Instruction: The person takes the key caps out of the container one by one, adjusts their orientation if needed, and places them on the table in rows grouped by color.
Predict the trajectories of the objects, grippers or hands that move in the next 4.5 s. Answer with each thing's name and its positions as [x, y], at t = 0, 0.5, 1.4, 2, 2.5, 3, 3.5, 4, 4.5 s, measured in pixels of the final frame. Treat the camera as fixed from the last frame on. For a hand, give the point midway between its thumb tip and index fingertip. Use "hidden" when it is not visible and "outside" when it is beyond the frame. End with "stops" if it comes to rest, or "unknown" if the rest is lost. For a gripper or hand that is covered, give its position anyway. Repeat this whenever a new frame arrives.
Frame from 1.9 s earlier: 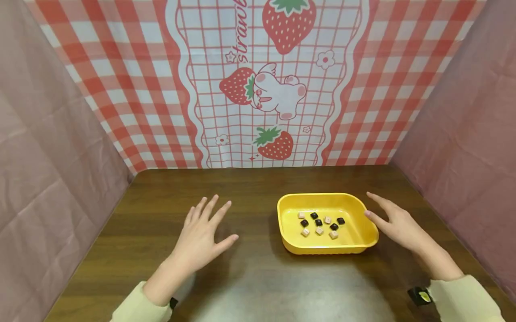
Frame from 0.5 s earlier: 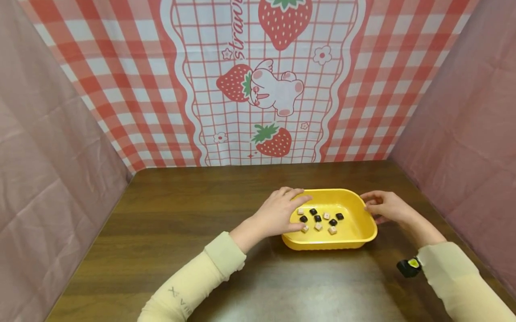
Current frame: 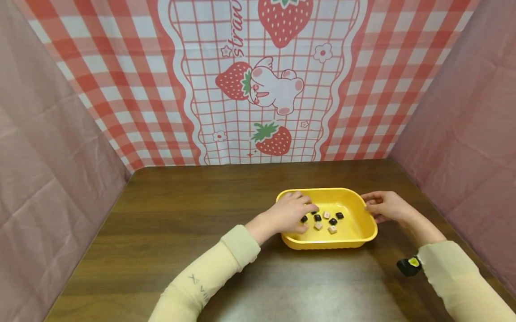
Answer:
pale pink keycap: [305, 228] [305, 227] [299, 218] [295, 211] [277, 196] [262, 196] [259, 201] [256, 203] hidden
left hand: [317, 218] [313, 225] [307, 223] [296, 210] [279, 198] [265, 198] [262, 203] [260, 204] [261, 200]

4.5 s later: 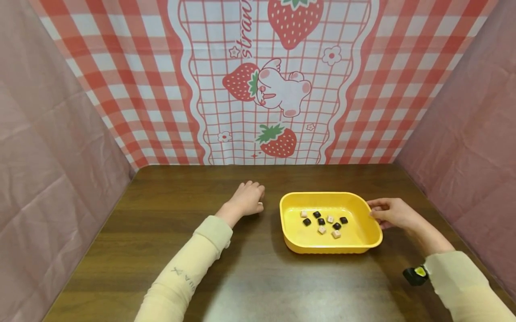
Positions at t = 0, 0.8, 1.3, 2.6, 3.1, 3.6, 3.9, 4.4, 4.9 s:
pale pink keycap: [322, 230] [322, 230] [322, 230] [322, 231] [320, 229] [317, 224] [312, 219] [297, 209] [276, 198]
left hand: [265, 201] [294, 198] [315, 209] [328, 228] [325, 228] [319, 223] [313, 218] [300, 208] [279, 198]

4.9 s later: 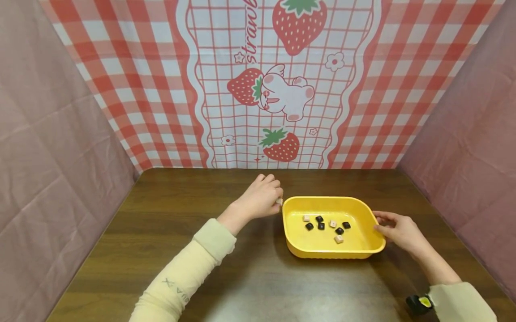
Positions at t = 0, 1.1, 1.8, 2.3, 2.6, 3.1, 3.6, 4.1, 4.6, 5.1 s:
pale pink keycap: [279, 201] [249, 204] stops
left hand: [282, 201] [252, 205] [254, 208] [255, 204] [259, 201] [273, 199] [292, 201] [317, 212] [335, 225] [343, 232]

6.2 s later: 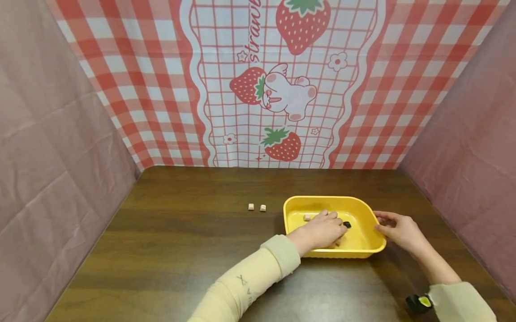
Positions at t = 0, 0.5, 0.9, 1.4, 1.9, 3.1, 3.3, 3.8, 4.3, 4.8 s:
pale pink keycap: [338, 241] [335, 240] [335, 235] [328, 224] [309, 212] [258, 196] [249, 197] [240, 200] [241, 204] [241, 205]
left hand: [343, 238] [342, 236] [339, 230] [330, 222] [312, 212] [260, 196] [251, 197] [242, 200] [244, 203] [244, 205]

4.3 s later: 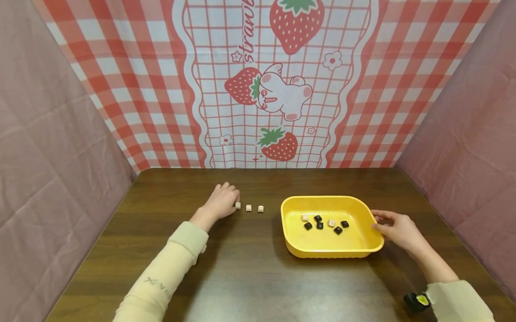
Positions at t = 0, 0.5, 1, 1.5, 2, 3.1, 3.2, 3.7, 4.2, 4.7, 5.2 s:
left hand: [241, 205] [242, 206] [242, 206] [247, 201] [260, 195] [299, 197] [302, 198] [310, 203] [312, 211] [311, 215] [311, 219]

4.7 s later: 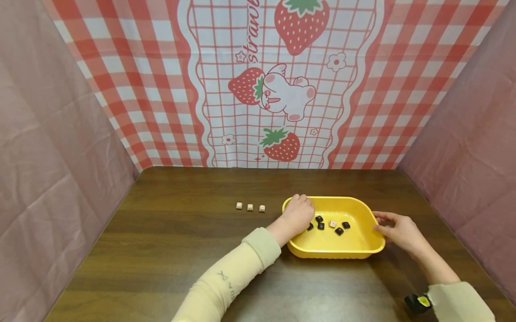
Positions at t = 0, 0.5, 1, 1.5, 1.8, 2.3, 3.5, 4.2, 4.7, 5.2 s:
pale pink keycap: hidden hidden hidden hidden [291, 202] [272, 193] [230, 200] [229, 206] [229, 206] hidden
left hand: [313, 216] [312, 219] [315, 214] [306, 206] [296, 202] [274, 195] [234, 201] [233, 206] [234, 204] [248, 200]

